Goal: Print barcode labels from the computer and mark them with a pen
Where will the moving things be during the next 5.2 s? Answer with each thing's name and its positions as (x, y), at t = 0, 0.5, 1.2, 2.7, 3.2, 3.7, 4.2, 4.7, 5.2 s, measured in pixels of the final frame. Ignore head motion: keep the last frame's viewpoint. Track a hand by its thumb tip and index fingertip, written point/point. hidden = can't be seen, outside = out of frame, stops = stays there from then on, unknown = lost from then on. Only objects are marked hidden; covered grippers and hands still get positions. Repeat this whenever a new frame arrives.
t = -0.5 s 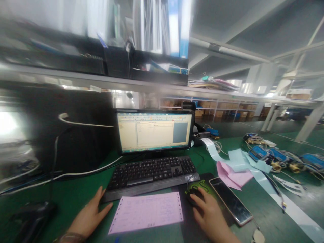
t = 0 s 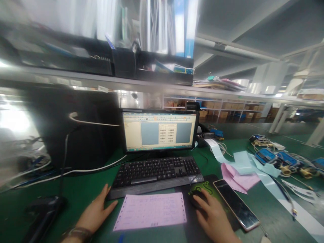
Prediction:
left hand: (115, 199)/(107, 184) (115, 198)/(107, 185) (114, 200)/(107, 185) (114, 201)/(107, 185) (120, 190)/(114, 176) (121, 190)/(120, 181) (123, 190)/(121, 181) (123, 192)/(121, 181) (122, 189)/(119, 179)
right hand: (202, 212)/(195, 197) (201, 212)/(194, 199) (198, 211)/(194, 200) (197, 210)/(193, 199) (198, 213)/(195, 195) (197, 209)/(196, 192) (146, 173)/(143, 173) (126, 176)/(128, 173) (152, 169)/(149, 164)

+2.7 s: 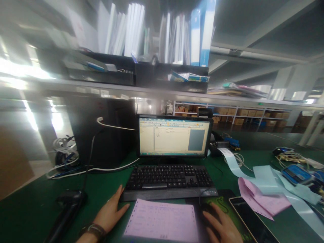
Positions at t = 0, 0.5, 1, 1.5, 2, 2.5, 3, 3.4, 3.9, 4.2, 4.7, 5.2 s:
left hand: (127, 202)/(121, 185) (133, 192)/(128, 178) (134, 192)/(133, 183) (135, 193)/(134, 183) (135, 194)/(134, 183) (134, 192)/(132, 181) stops
right hand: (211, 227)/(206, 214) (212, 232)/(209, 210) (212, 227)/(210, 206) (158, 178)/(155, 178) (139, 178)/(141, 176) (164, 174)/(161, 169) (213, 172)/(213, 170) (211, 175)/(212, 173) (196, 172)/(197, 169) (199, 173)/(198, 170) (214, 231)/(209, 210) (215, 227)/(208, 211)

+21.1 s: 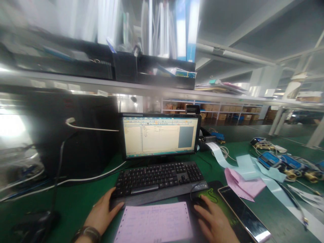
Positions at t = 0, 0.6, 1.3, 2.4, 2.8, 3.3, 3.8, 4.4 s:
right hand: (204, 220)/(196, 207) (204, 222)/(196, 208) (203, 209)/(201, 192) (174, 164)/(172, 162) (195, 168)/(196, 166) (198, 169)/(198, 169) (206, 223)/(200, 203) (208, 222)/(199, 206)

